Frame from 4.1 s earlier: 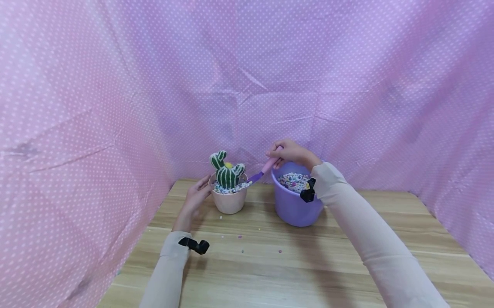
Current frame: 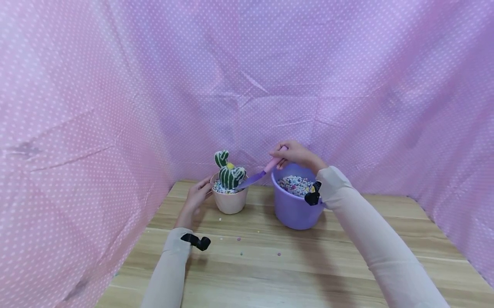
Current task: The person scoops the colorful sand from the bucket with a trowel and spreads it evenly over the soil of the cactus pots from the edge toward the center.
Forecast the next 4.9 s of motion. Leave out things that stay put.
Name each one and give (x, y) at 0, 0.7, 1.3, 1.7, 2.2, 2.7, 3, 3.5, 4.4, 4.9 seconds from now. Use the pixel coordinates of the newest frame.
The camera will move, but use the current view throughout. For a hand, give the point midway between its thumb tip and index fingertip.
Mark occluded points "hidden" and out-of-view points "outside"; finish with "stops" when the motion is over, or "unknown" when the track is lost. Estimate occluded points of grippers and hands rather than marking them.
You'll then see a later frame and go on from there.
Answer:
purple trowel with pink handle: (263, 173) (287, 166) (328, 172) (321, 174) (312, 176) (311, 181) (310, 181) (310, 183) (317, 179) (317, 177)
left hand: (209, 181) (203, 175) (265, 170) (274, 176) stops
right hand: (270, 156) (302, 152) (340, 160) (328, 164) (318, 165) (317, 171) (320, 176) (321, 174) (332, 169) (334, 168)

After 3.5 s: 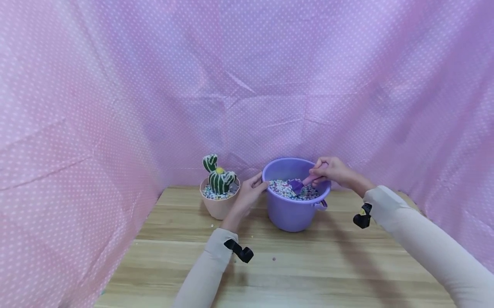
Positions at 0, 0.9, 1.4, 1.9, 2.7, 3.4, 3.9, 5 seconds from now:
purple trowel with pink handle: (301, 184) (308, 180) (307, 178) (309, 174) (289, 165) (263, 176) (259, 178) (254, 177)
left hand: (264, 177) (264, 178) (264, 178) (264, 179) (219, 171) (200, 191) (198, 190) (198, 187)
right hand: (312, 174) (323, 170) (325, 168) (326, 163) (306, 153) (278, 161) (273, 163) (265, 163)

